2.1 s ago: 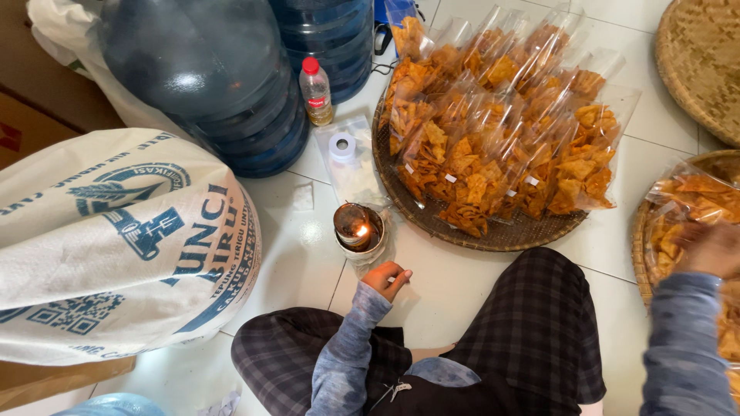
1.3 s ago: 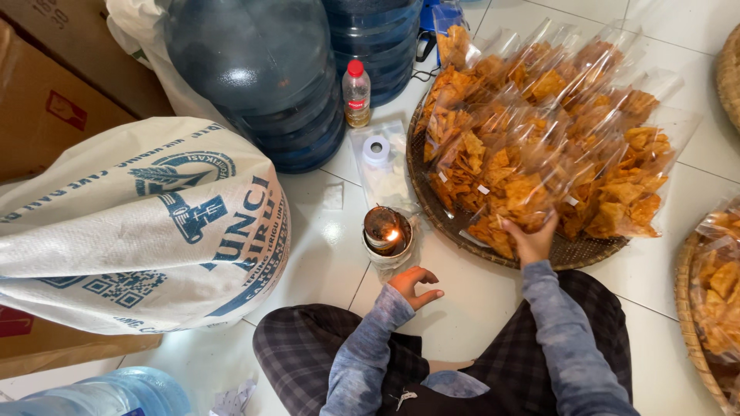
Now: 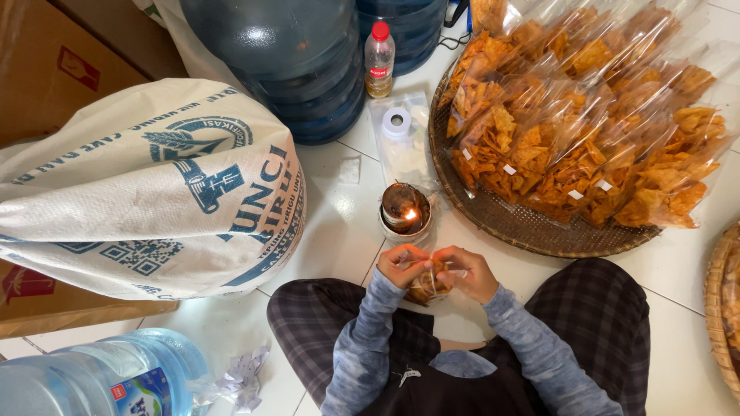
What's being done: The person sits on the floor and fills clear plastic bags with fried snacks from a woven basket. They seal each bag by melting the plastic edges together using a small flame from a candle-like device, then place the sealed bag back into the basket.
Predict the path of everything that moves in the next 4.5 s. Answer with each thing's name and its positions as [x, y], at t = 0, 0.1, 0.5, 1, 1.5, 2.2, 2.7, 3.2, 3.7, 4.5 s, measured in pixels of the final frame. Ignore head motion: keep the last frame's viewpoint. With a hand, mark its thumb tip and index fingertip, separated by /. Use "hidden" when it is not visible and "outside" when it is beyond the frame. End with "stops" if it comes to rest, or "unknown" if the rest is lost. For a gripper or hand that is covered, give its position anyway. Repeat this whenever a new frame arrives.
left hand: [428, 263]/[426, 257] [424, 258]/[423, 253] [410, 250]/[420, 237] [399, 242]/[417, 247] [400, 249]/[409, 250] [403, 249]/[418, 251] [430, 286]/[414, 227] [412, 258]/[416, 257] [416, 268]/[421, 249] [407, 252]/[412, 242]
right hand: [439, 277]/[436, 259] [438, 269]/[435, 254] [451, 254]/[439, 243] [469, 237]/[449, 244] [453, 262]/[449, 253] [451, 284]/[444, 236] [443, 260]/[430, 254] [456, 255]/[441, 255] [463, 244]/[443, 248] [462, 241]/[443, 244]

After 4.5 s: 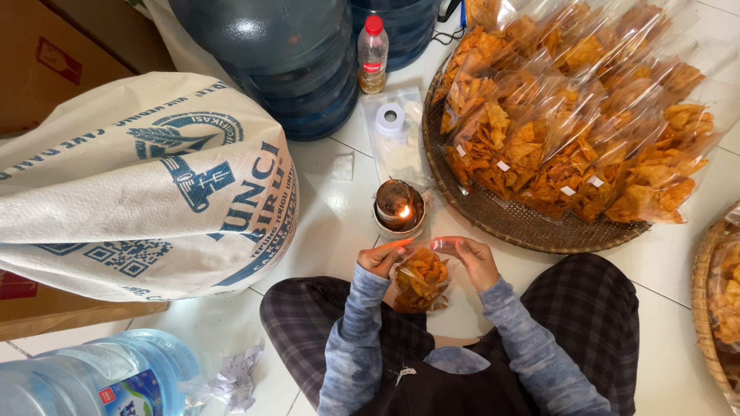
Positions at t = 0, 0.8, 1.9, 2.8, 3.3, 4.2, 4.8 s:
clear plastic bag of fried orange chips: [421, 278] [423, 280] [419, 266] [419, 264] [418, 261] [418, 263] [414, 251]
left hand: [404, 250]/[409, 240] [400, 255]/[408, 253] [412, 244]/[407, 236] [405, 246]/[408, 244] [408, 242]/[404, 234] [409, 238]/[405, 233] [400, 221]/[395, 219]
right hand: [460, 240]/[440, 242] [463, 251]/[453, 247] [447, 232]/[435, 235] [452, 233]/[440, 232] [446, 230]/[436, 231] [419, 236]/[419, 230] [416, 217]/[418, 214]

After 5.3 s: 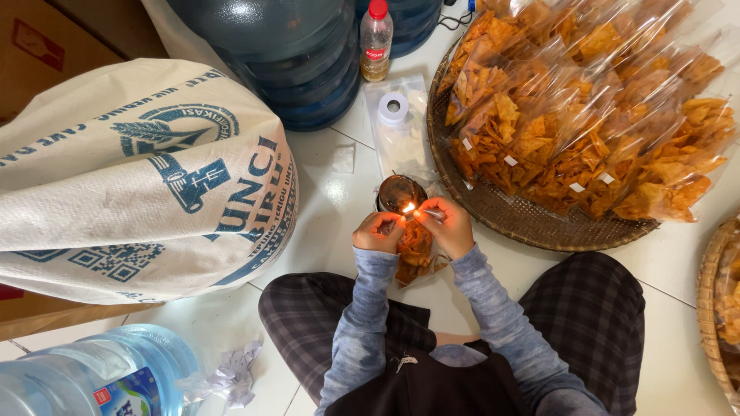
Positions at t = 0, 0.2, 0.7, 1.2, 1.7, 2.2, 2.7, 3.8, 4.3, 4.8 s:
clear plastic bag of fried orange chips: [415, 248] [414, 247] [410, 249] [405, 250] [399, 257] [396, 263] [393, 265] [424, 271] [419, 260] [427, 249]
left hand: [400, 219]/[396, 217] [399, 220]/[395, 218] [393, 225]/[389, 222] [387, 228]/[384, 226] [380, 234]/[377, 233] [375, 238]/[372, 238] [372, 239]/[369, 239] [415, 250]/[412, 246] [407, 237]/[404, 234] [405, 223]/[399, 221]
right hand: [418, 215]/[422, 212] [418, 213]/[422, 212] [415, 216]/[419, 212] [415, 215]/[417, 212] [414, 218]/[414, 216] [412, 220]/[409, 221] [409, 222]/[407, 223] [432, 247]/[436, 242] [431, 228]/[428, 226] [439, 212]/[437, 211]

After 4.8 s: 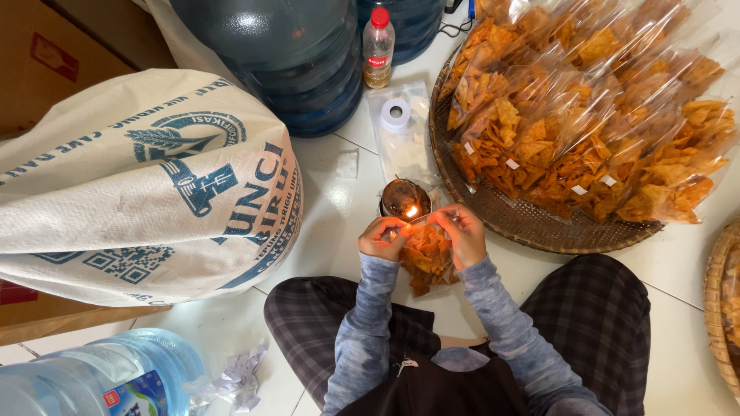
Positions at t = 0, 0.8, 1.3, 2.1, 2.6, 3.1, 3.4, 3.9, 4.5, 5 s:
clear plastic bag of fried orange chips: [429, 252] [425, 252] [422, 253] [439, 278] [439, 273] [437, 272] [436, 270] [429, 262] [422, 248] [416, 246]
left hand: [406, 227]/[401, 225] [405, 222]/[400, 220] [404, 231]/[400, 230] [430, 257]/[428, 240] [418, 246]/[423, 244] [425, 242]/[416, 245] [426, 245]/[420, 235] [416, 240]/[412, 237] [412, 231]/[408, 225] [404, 224]/[400, 222]
right hand: [441, 216]/[438, 215] [439, 210]/[437, 209] [439, 222]/[438, 221] [468, 252]/[452, 218] [471, 243]/[458, 221] [466, 241]/[457, 221] [462, 240]/[455, 219] [447, 234]/[441, 221] [424, 224]/[428, 219] [418, 219]/[422, 214]

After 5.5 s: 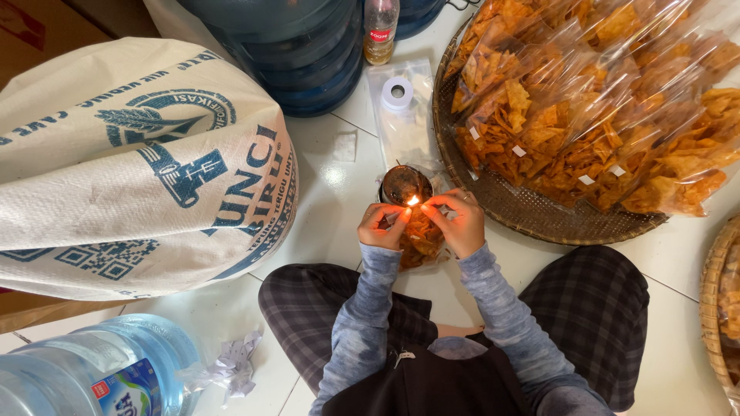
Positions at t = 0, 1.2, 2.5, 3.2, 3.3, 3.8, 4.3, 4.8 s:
clear plastic bag of fried orange chips: [421, 239] [425, 239] [417, 238] [419, 243] [420, 243] [429, 257] stops
left hand: [407, 213]/[402, 210] [408, 214]/[405, 210] [388, 211]/[389, 211] [410, 220]/[406, 216] [409, 221]/[405, 217] [421, 230]/[425, 225] stops
right hand: [424, 208]/[430, 203] [440, 209]/[445, 205] [427, 212]/[430, 208] [428, 216]/[432, 213] [431, 215]/[435, 212] [438, 237]/[422, 223] [461, 224]/[448, 222] [439, 230]/[443, 224]

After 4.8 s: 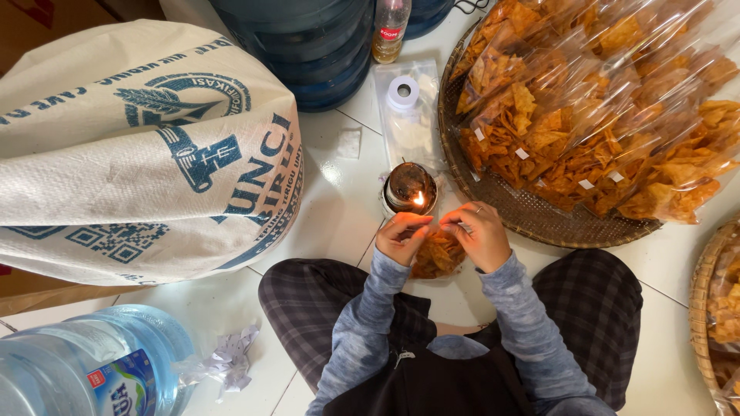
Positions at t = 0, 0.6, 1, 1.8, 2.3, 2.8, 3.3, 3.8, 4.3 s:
clear plastic bag of fried orange chips: [437, 251] [427, 252] [428, 245] [422, 239] [422, 239] [423, 239] [433, 247] [433, 249] [421, 238]
left hand: [427, 230]/[429, 221] [420, 226]/[413, 224] [425, 224]/[422, 218] [413, 212]/[409, 211] [413, 211]/[409, 209] [412, 214]/[409, 213] [425, 222]/[421, 219] [424, 222]/[420, 219] [411, 212]/[408, 210]
right hand: [443, 226]/[447, 221] [436, 227]/[439, 221] [439, 215]/[439, 214] [430, 205]/[433, 202] [430, 205]/[433, 202] [435, 208]/[439, 204] [455, 226]/[438, 215] [462, 231]/[439, 216] [437, 207]/[450, 198]

